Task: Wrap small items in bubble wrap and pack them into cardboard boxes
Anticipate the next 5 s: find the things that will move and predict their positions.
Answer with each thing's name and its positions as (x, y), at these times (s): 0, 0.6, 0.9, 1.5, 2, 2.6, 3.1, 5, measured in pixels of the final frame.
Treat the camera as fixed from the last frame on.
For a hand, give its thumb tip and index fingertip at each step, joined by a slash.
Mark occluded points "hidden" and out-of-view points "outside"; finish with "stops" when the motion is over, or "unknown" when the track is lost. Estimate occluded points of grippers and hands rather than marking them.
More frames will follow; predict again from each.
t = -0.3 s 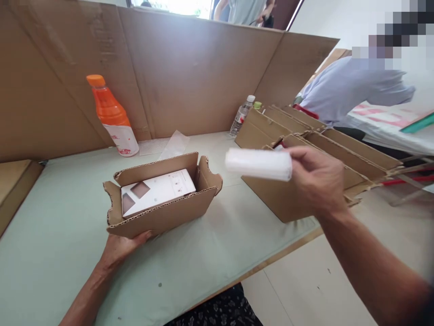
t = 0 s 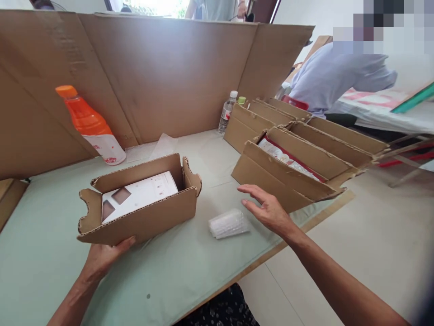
cardboard box with white carton: (141, 205) (207, 151) (225, 142) (235, 136) stops
folded bubble wrap piece: (229, 224) (229, 224) (229, 224) (229, 224) (229, 224) (229, 224) (239, 222) hidden
small bubble wrap piece: hidden hidden hidden hidden (274, 148) (231, 169) (232, 203) hidden
right hand: (240, 201)/(231, 192) (224, 184)/(223, 167) (225, 179)/(226, 164) (280, 166)/(270, 163) (274, 163)/(268, 162) (272, 146)/(269, 150) (261, 126)/(258, 126) (301, 127)/(287, 128)

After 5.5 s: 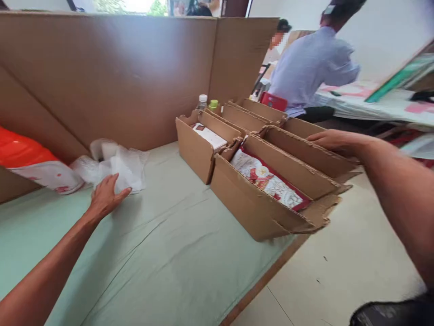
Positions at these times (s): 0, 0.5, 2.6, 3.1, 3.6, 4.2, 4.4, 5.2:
bubble wrap wad: (119, 172) (128, 169) hidden hidden hidden hidden hidden hidden
long bubble wrap strip: hidden hidden (170, 188) (169, 186) (85, 180) (91, 185) (92, 187) (83, 192)
left hand: (128, 186)/(119, 174) (136, 185)/(129, 173) (170, 191)/(161, 178) (169, 189)/(161, 177) (86, 184)/(61, 177) (97, 205)/(93, 192) (96, 205)/(90, 193) (93, 213)/(81, 201)

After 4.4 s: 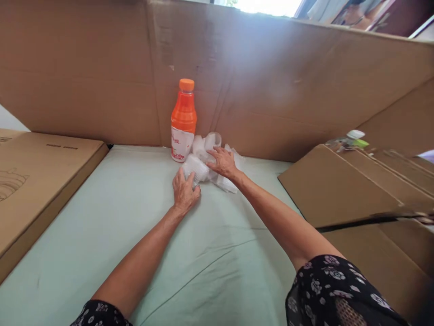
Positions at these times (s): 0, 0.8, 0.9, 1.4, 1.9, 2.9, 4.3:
cardboard box with snack bags: (380, 267) (380, 267) (371, 262) (302, 265) (220, 258) (142, 187) (148, 189)
long bubble wrap strip: (195, 168) (190, 170) (190, 170) (190, 170) (190, 170) hidden (327, 197)
left hand: (194, 186)/(192, 173) (198, 195)/(192, 179) (201, 210)/(196, 191) (181, 298)/(175, 256) outside/(144, 297) (131, 225)/(115, 215) (128, 227)/(114, 211)
right hand: (207, 163)/(205, 153) outside outside outside outside/(283, 321) (201, 179)/(190, 167) (349, 173)/(331, 166)

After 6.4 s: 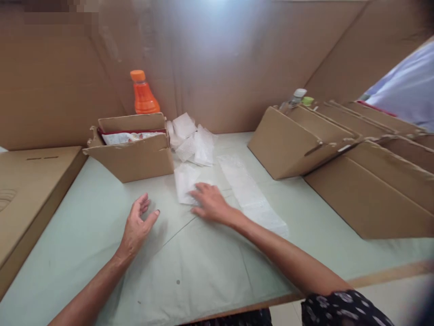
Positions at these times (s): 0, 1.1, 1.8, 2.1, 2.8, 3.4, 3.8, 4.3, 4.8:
long bubble wrap strip: (251, 195) (251, 195) (251, 195) (251, 195) (251, 195) (249, 207) (241, 198) (244, 218) (241, 225)
short bubble wrap sheet: (189, 183) (212, 245) (247, 214) (244, 204) (239, 188) (242, 191) (237, 189) (240, 212) (237, 222)
left hand: (158, 207)/(147, 193) (174, 246)/(184, 224) (249, 249)/(242, 242) (254, 241)/(247, 233) (233, 248)/(231, 235) (227, 240)/(234, 211) (228, 213)/(226, 195) (230, 231)/(233, 212) (228, 239)/(230, 220)
right hand: (196, 213)/(191, 197) (216, 225)/(207, 221) (249, 170)/(253, 169) (243, 175)/(245, 175) (257, 195)/(246, 184) (266, 226)/(260, 228) (252, 230)/(244, 221) (257, 246)/(248, 232) (253, 254)/(246, 238)

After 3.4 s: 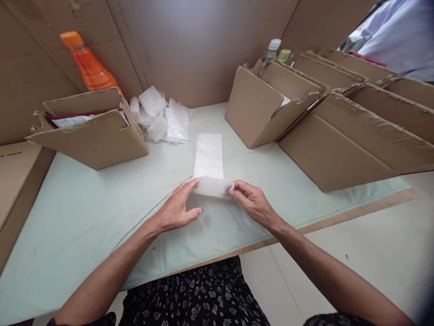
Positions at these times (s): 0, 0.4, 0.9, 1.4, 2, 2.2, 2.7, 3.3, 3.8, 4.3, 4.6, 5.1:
cardboard box with snack bags: (92, 131) (92, 131) (92, 131) (92, 131) (92, 131) (92, 131) (98, 133) (114, 185) (115, 190) (112, 184) (137, 178) (179, 178)
long bubble wrap strip: (211, 174) (206, 167) (206, 184) (203, 190) (189, 210) (187, 212) (202, 203) (117, 150) (106, 188) (117, 185) stops
short bubble wrap sheet: (210, 161) (207, 160) (209, 180) (206, 189) (194, 208) (194, 211) (208, 203) (144, 146) (112, 187) (117, 185) stops
left hand: (195, 206)/(201, 180) (199, 183)/(197, 168) (199, 198)/(203, 182) (198, 206)/(200, 189) (193, 211)/(188, 193) (189, 210)/(182, 191) (90, 133)/(95, 124) (59, 231)/(71, 221) (65, 230)/(73, 227) (46, 231)/outside (85, 211)/(78, 194) (137, 239)/(99, 205)
right hand: (229, 188)/(225, 192) (219, 195)/(212, 188) (220, 207)/(214, 196) (217, 214)/(212, 202) (207, 211)/(205, 199) (200, 213)/(198, 196) (211, 203)/(212, 201) (145, 162)/(156, 148) (124, 182)/(130, 182) (123, 160)/(134, 148) (174, 207)/(177, 189) (191, 186)/(196, 170)

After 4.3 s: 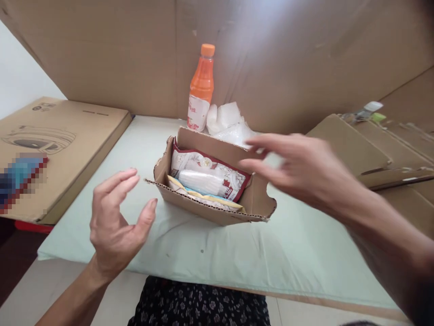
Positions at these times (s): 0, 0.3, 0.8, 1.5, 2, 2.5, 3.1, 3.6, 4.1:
cardboard box with white carton: (353, 149) (353, 149) (353, 149) (353, 149) (353, 149) (353, 149) (350, 163) (307, 213) (245, 182)
cardboard box with snack bags: (210, 181) (208, 180) (235, 194) (73, 118) (82, 96) (116, 105) stops
left hand: (154, 201)/(143, 177) (167, 193)/(159, 174) (200, 240)/(179, 193) (99, 162)/(21, 136) (98, 124)/(47, 104) (169, 179)/(169, 171) (217, 213)/(220, 197) (229, 222)/(229, 195) (216, 202)/(207, 185)
right hand: (242, 167)/(245, 158) (254, 227)/(253, 208) (270, 212)/(268, 196) (166, 175)/(165, 151) (173, 189)/(167, 177) (170, 203)/(166, 195) (364, 161)/(364, 165) outside (296, 208)/(272, 198)

